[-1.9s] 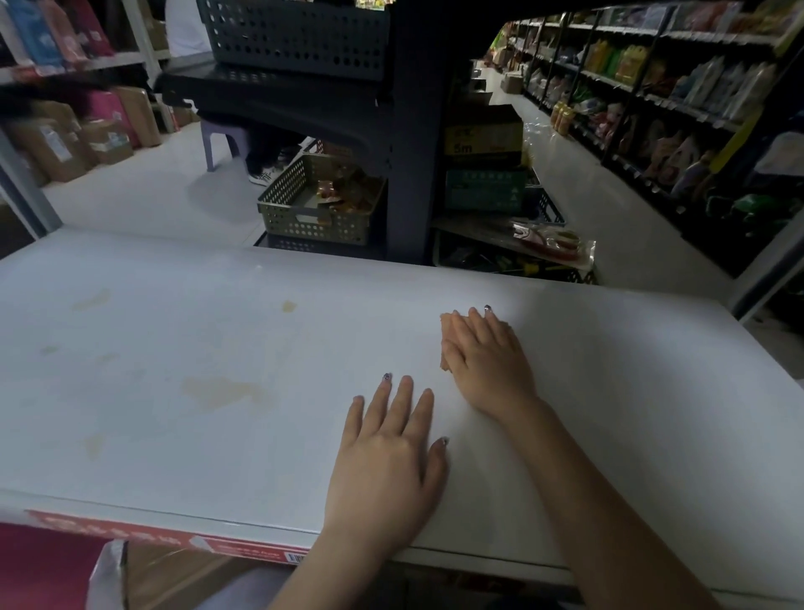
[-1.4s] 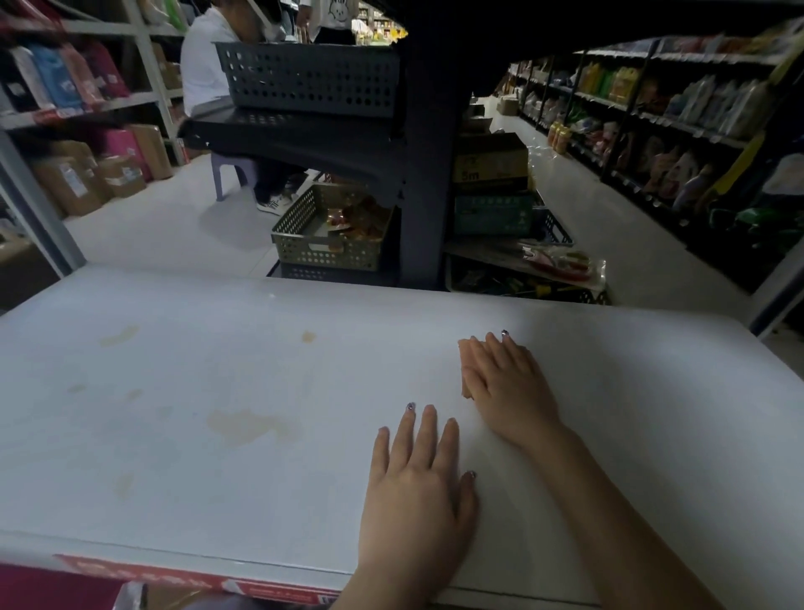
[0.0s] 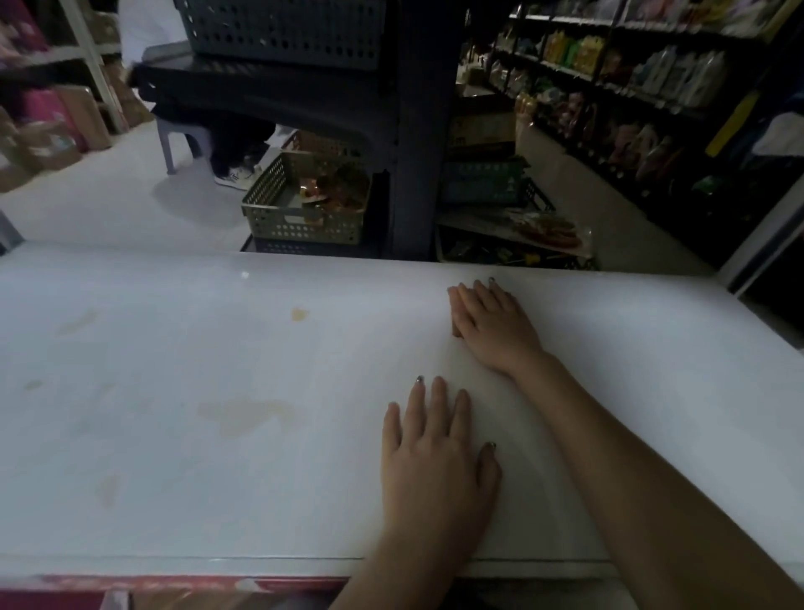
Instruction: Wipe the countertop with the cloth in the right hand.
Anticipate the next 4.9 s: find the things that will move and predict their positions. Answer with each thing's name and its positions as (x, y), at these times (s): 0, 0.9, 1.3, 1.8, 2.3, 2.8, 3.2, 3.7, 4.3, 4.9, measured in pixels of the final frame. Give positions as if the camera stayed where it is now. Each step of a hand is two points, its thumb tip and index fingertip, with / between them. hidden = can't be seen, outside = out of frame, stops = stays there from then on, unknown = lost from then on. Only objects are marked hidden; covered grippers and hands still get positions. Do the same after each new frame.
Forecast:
small brown cloth: (480, 312) (464, 283) (463, 280) (463, 285) (476, 338) (492, 387) (487, 435) (479, 477) (467, 447) (448, 397)
left hand: (484, 449)/(455, 411) (485, 444)/(454, 400) (481, 443)/(454, 400) (482, 444)/(455, 402) (484, 446)/(453, 404) (463, 456)/(436, 416) (407, 437)/(389, 371) (404, 434)/(388, 369) (403, 432)/(388, 370) (400, 431)/(384, 390)
right hand: (457, 307)/(458, 278) (441, 284)/(438, 258) (439, 279)/(440, 254) (438, 284)/(437, 259) (453, 331)/(449, 300) (475, 394)/(464, 336) (459, 434)/(460, 382) (451, 474)/(448, 426) (434, 439)/(436, 405) (419, 403)/(418, 342)

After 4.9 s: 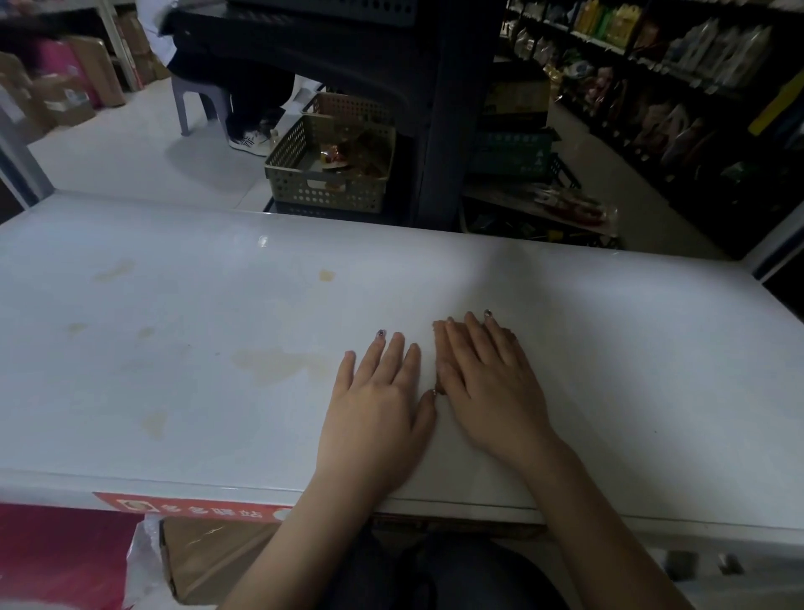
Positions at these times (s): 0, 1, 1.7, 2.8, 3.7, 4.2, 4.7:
small brown cloth: (475, 358) (457, 297) (452, 269) (447, 247) (445, 283) (447, 313) (440, 357)
left hand: (428, 388)/(410, 351) (425, 390)/(408, 356) (424, 389)/(410, 353) (425, 390)/(411, 354) (422, 385)/(407, 352) (413, 379)/(395, 343) (424, 358)/(395, 324)
right hand: (449, 361)/(446, 307) (430, 292)/(437, 258) (430, 262)/(435, 234) (427, 241)/(432, 217) (421, 278)/(424, 247) (421, 310)/(422, 273) (408, 361)/(413, 327)

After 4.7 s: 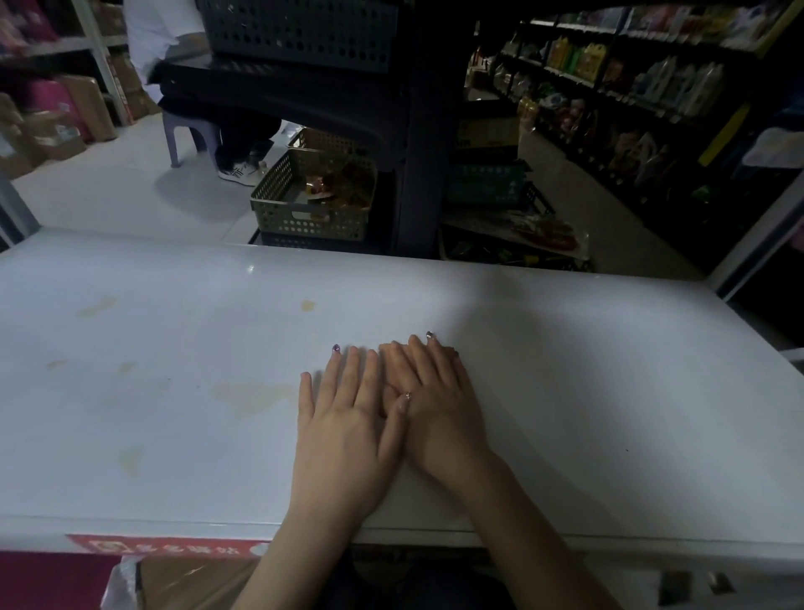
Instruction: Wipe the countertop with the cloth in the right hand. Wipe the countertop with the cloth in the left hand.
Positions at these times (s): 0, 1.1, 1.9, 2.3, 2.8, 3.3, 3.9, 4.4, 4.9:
small brown cloth: (418, 382) (419, 424) (417, 423) (409, 446) (396, 467) (392, 446) (395, 386) (395, 355) (395, 329)
left hand: (398, 385)/(372, 352) (406, 400)/(387, 369) (446, 403)/(428, 369) (440, 431)/(422, 389) (431, 450)/(415, 403) (425, 428)/(411, 390) (425, 371)/(419, 317) (422, 335)/(415, 295) (417, 310)/(411, 278)
right hand: (387, 388)/(393, 354) (526, 408)/(532, 347) (528, 407)/(533, 347) (528, 407)/(532, 348) (527, 408)/(534, 347) (525, 407)/(532, 346) (525, 407)/(533, 345) (515, 399)/(528, 349) (520, 400)/(522, 339)

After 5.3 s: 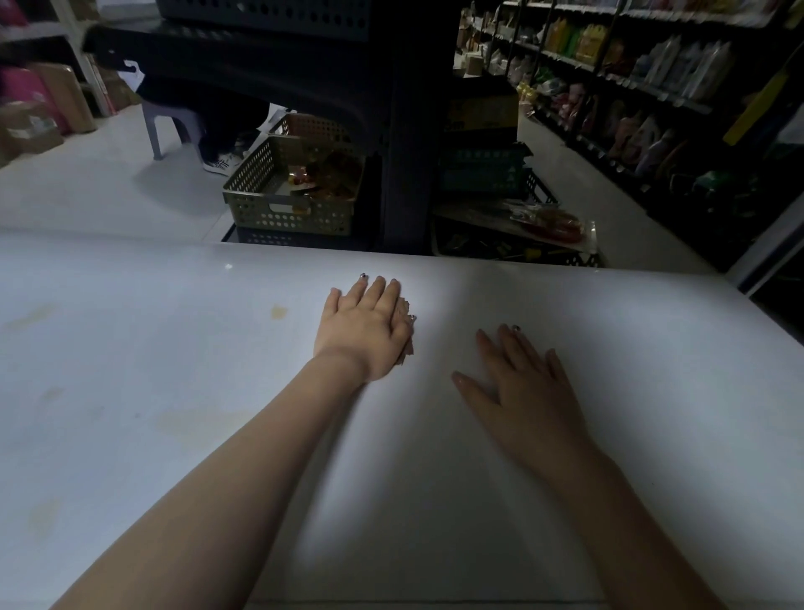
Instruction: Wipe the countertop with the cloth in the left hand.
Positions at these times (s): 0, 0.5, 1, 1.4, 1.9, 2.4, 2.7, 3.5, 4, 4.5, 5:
small brown cloth: (376, 330) (371, 310) (369, 286) (367, 282) (363, 299) (357, 341) (354, 367) (339, 458) (322, 514) (314, 521) (302, 468)
left hand: (402, 307)/(395, 271) (398, 289)/(388, 258) (395, 267)/(385, 240) (394, 263)/(383, 236) (391, 278)/(382, 253) (387, 320)/(378, 281) (386, 344)/(375, 299) (379, 441)/(363, 394) (367, 503)/(356, 432) (362, 506)/(355, 435) (344, 447)/(343, 354)

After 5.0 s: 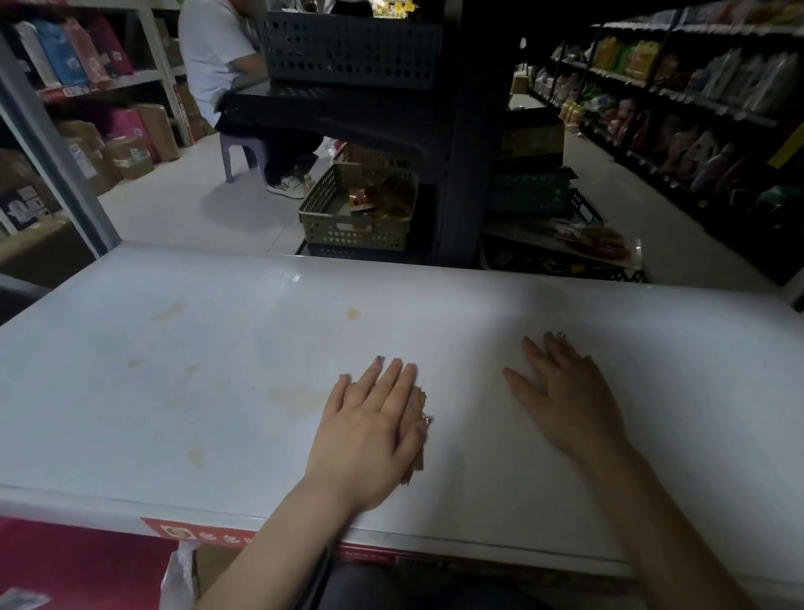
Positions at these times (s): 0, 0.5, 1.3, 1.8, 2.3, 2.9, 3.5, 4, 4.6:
small brown cloth: (383, 431) (381, 398) (390, 348) (395, 313) (394, 291) (388, 295) (378, 322) (370, 350) (358, 396)
left hand: (418, 415)/(412, 346) (414, 385)/(408, 326) (420, 328)/(411, 294) (420, 297)/(413, 267) (418, 276)/(410, 252) (416, 280)/(409, 257) (407, 307)/(400, 277) (402, 338)/(395, 300) (393, 387)/(387, 330)

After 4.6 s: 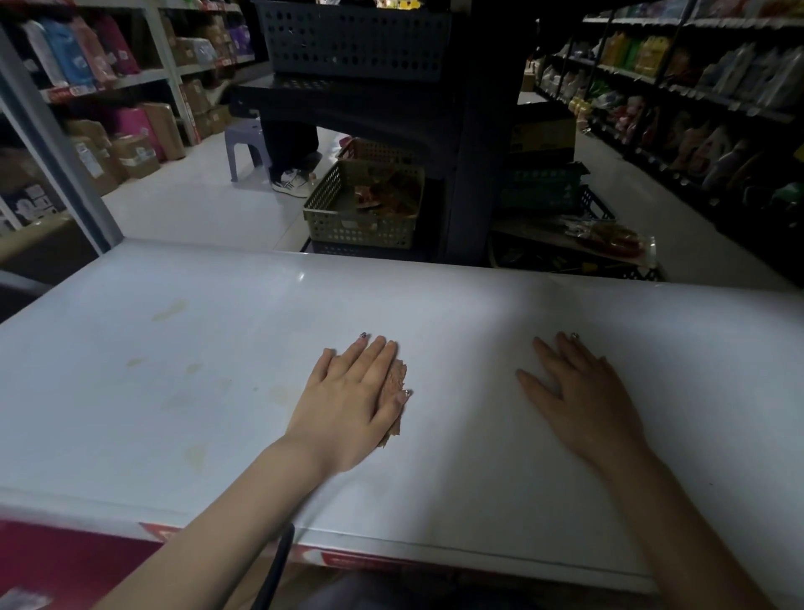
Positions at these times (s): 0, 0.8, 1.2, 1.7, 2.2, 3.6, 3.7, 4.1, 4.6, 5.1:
small brown cloth: (364, 397) (348, 444) (344, 460) (331, 481) (331, 456) (360, 355) (363, 347) (368, 320) (372, 290) (371, 282)
left hand: (400, 388)/(394, 329) (386, 442)/(388, 359) (384, 439)/(375, 403) (377, 473)/(371, 414) (374, 437)/(370, 389) (393, 344)/(390, 297) (394, 336)/(390, 292) (398, 305)/(392, 272) (397, 275)/(392, 249) (396, 269)/(387, 245)
right hand: (521, 366)/(534, 325) (458, 397)/(471, 346) (458, 398)/(471, 347) (461, 404)/(471, 348) (458, 401)/(469, 348) (467, 404)/(467, 340) (465, 404)/(465, 342) (457, 406)/(468, 375) (462, 383)/(466, 372) (462, 385)/(467, 370)

